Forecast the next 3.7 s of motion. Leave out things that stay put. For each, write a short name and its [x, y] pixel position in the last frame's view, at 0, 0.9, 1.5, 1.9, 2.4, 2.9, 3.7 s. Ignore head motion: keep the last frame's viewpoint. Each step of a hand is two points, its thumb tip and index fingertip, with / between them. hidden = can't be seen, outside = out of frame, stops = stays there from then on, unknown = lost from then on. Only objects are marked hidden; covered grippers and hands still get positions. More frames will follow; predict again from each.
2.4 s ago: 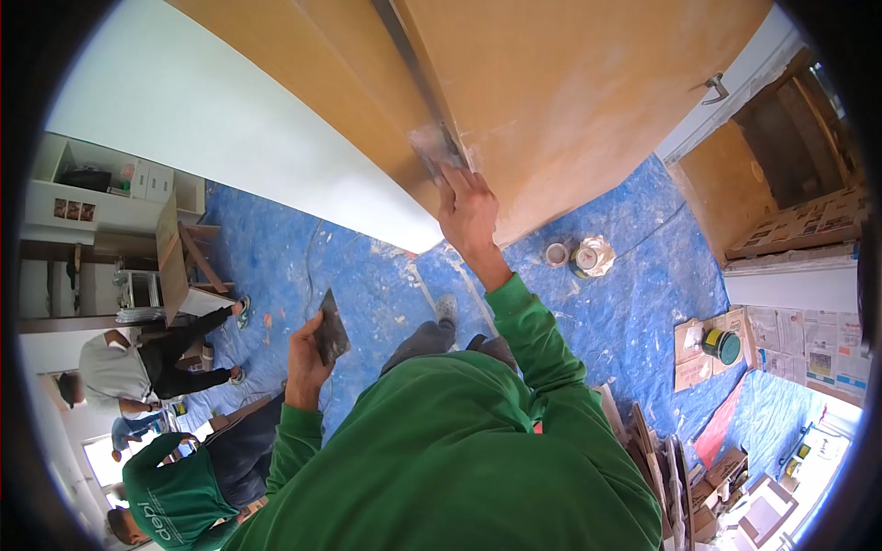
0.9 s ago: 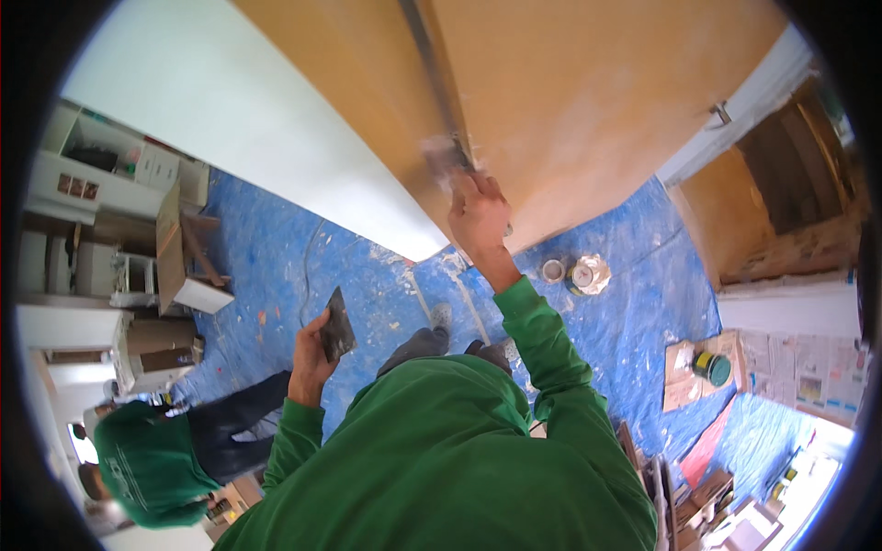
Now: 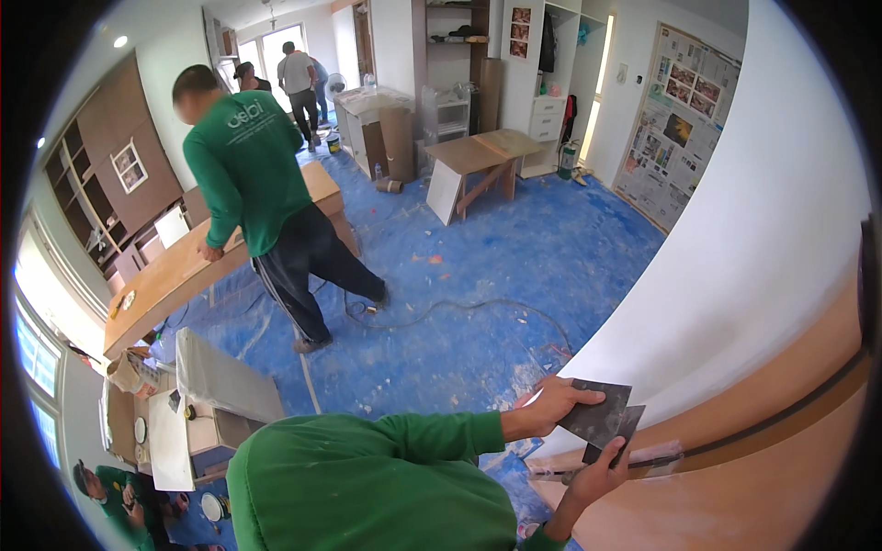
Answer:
dark metal scraper plate: [595, 410] [582, 449] [595, 425] [571, 430] [577, 362] [611, 402] [616, 407]
gray metal scraper plate: [620, 433] [615, 456] [605, 465] [592, 465] [597, 450] [633, 440] [595, 432]
wooden-handled putty knife: hidden hidden hidden hidden [554, 485] [597, 469] [547, 444]
left hand: [598, 395]/[599, 393] [577, 443]/[587, 434] [595, 413]/[595, 407] [580, 402]/[577, 404] [571, 353]/[578, 348] [608, 417]/[616, 408] [613, 410]/[611, 431]
right hand: [617, 438]/[619, 427] [634, 454]/[630, 453] [601, 468]/[615, 456] [592, 472]/[599, 451] [617, 459]/[614, 447] [644, 448]/[639, 445] [618, 441]/[613, 432]

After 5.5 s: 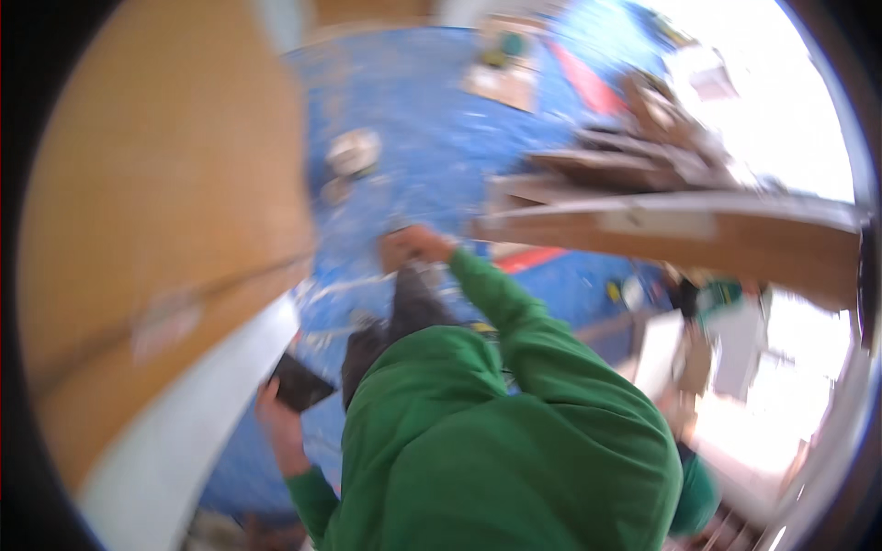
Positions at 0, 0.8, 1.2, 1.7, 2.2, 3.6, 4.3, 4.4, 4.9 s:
dark metal scraper plate: [299, 384] [354, 215] [306, 225] [323, 202] [328, 257] [330, 242] [335, 248] [333, 241] [331, 218]
wooden-handled putty knife: hidden hidden hidden [415, 238] [370, 198] [342, 193] stops
left hand: [275, 384]/[281, 375] [326, 217]/[341, 213] [289, 213]/[296, 207] [304, 193]/[308, 203] [317, 254]/[318, 264] [320, 238]/[323, 251] [323, 245]/[326, 258] [321, 237]/[323, 250] [319, 210]/[325, 215]
right hand: [397, 257]/[386, 242] [375, 211]/[370, 211] [427, 235]/[427, 237] [411, 235]/[411, 233] [367, 192]/[360, 191] [343, 191]/[345, 195] [343, 193]/[346, 198] [345, 191]/[346, 195] [353, 190]/[347, 189]

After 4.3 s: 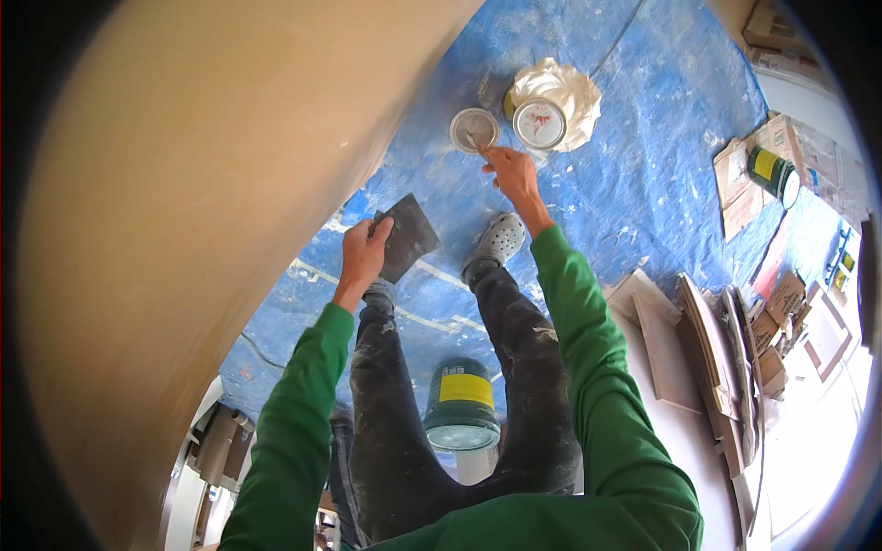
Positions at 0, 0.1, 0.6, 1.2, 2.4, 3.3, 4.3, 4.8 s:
dark metal scraper plate: [405, 237] [411, 220] [439, 199] [460, 220] [500, 237] [467, 265] hidden outside
wooden-handled putty knife: [481, 150] [487, 156] [502, 202] [541, 226] [506, 283] [556, 263] hidden hidden
left hand: [390, 219]/[380, 236] [396, 200]/[385, 215] [430, 165]/[433, 177] [448, 181]/[454, 190] [475, 201]/[484, 214] [433, 229]/[447, 238] unknown
right hand: [490, 150]/[485, 153] [498, 159]/[491, 157] [526, 222]/[513, 197] [559, 250]/[548, 217] [525, 270]/[511, 246] [538, 290]/[551, 256] unknown

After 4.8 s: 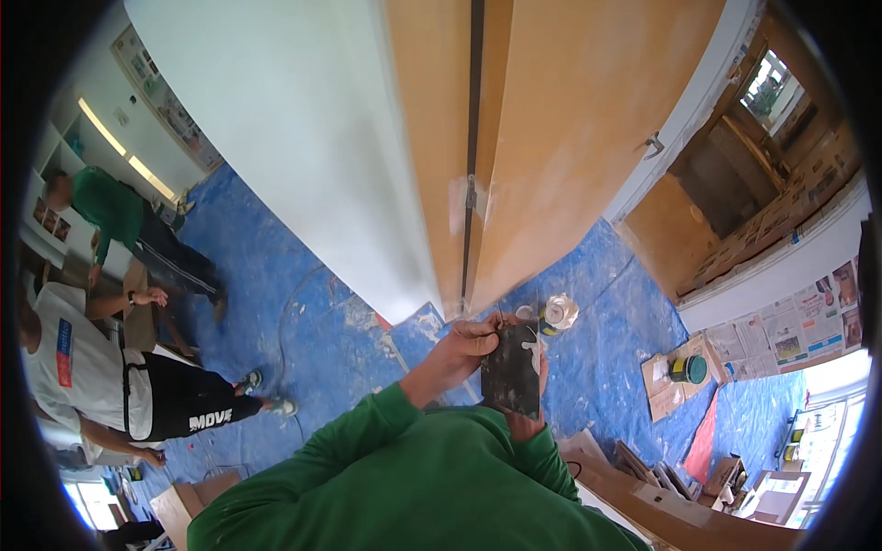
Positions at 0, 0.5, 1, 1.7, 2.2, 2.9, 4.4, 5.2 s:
dark metal scraper plate: [511, 369] [507, 285] [584, 222] [594, 241] [594, 230] [608, 208] [520, 308] [527, 301]
gray metal scraper plate: [535, 361] [540, 315] [639, 278] [636, 242] [649, 248] [626, 270] [554, 321] [565, 319]
wooden-handled putty knife: hidden hidden [567, 259] [594, 215] [565, 257] [584, 233] hidden hidden
left hand: [491, 332]/[514, 327] [476, 269]/[499, 267] [573, 228]/[568, 220] [597, 241]/[601, 227] [592, 207]/[601, 213] [602, 188]/[612, 197] [517, 301]/[517, 303] [527, 290]/[526, 299]
right hand: [538, 338]/[513, 323] [557, 331]/[539, 320] [661, 274]/[649, 269] [654, 236]/[645, 237] [648, 264]/[658, 248] [621, 282]/[624, 259] [553, 325]/[553, 322] [564, 321]/[563, 317]

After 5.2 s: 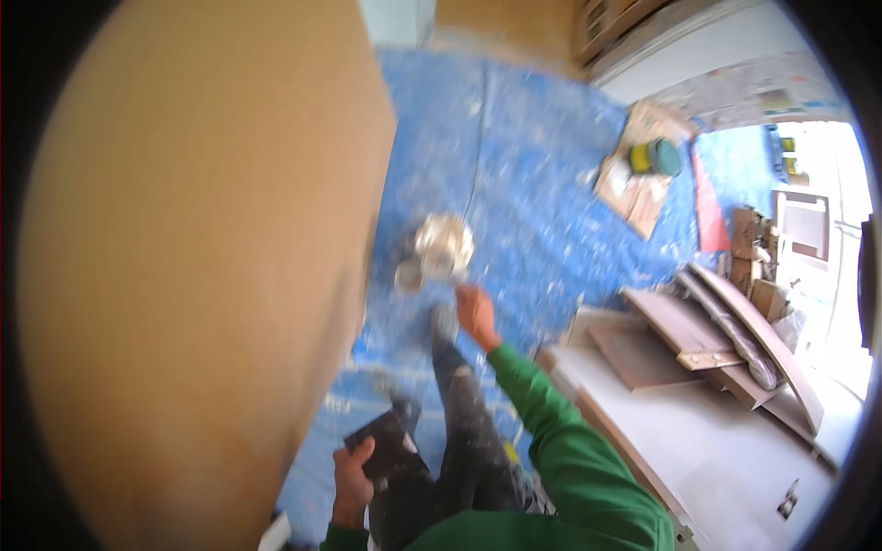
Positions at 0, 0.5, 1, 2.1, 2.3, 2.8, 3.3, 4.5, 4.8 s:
dark metal scraper plate: [386, 450] outside outside hidden hidden hidden hidden hidden hidden
gray metal scraper plate: [462, 287] [561, 328] outside hidden hidden hidden hidden hidden hidden
left hand: [372, 443]/[383, 433] outside/[373, 543] outside unknown
right hand: [461, 293]/[457, 285] [559, 342]/[548, 322] outside unknown

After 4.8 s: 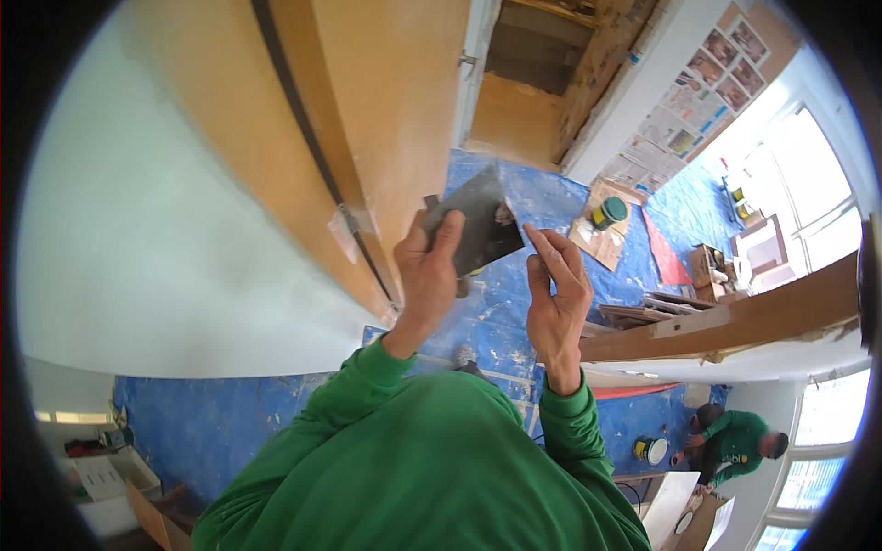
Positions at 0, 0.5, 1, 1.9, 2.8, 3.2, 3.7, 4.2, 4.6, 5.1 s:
dark metal scraper plate: [477, 222] [485, 225] [478, 204] [460, 209] [390, 289] [370, 312] [416, 309] [387, 311] [369, 304] [371, 303]
gray metal scraper plate: [540, 255] [542, 259] [515, 309] [525, 271] [530, 303] [460, 319] [456, 295] [436, 289] [438, 263] [401, 272]
wooden-handled putty knife: [458, 281] [465, 283] [466, 267] [454, 269] [377, 328] [391, 357] [398, 319] [441, 364] [411, 346] [354, 331]
left hand: [455, 216]/[461, 215] [473, 207]/[487, 207] [478, 196]/[479, 188] [462, 202]/[460, 195] [380, 284]/[383, 276] [363, 315]/[363, 307] [431, 316]/[421, 312] [385, 317]/[392, 309] [350, 301]/[349, 294] [369, 312]/[363, 305]
right hand: [536, 261]/[534, 227] [539, 267]/[537, 236] [537, 303]/[536, 247] [544, 263]/[542, 257] [548, 289]/[546, 286] [477, 304]/[481, 299] [460, 282]/[457, 276] [454, 316]/[438, 294] [463, 285]/[444, 268] [433, 293]/[411, 270]

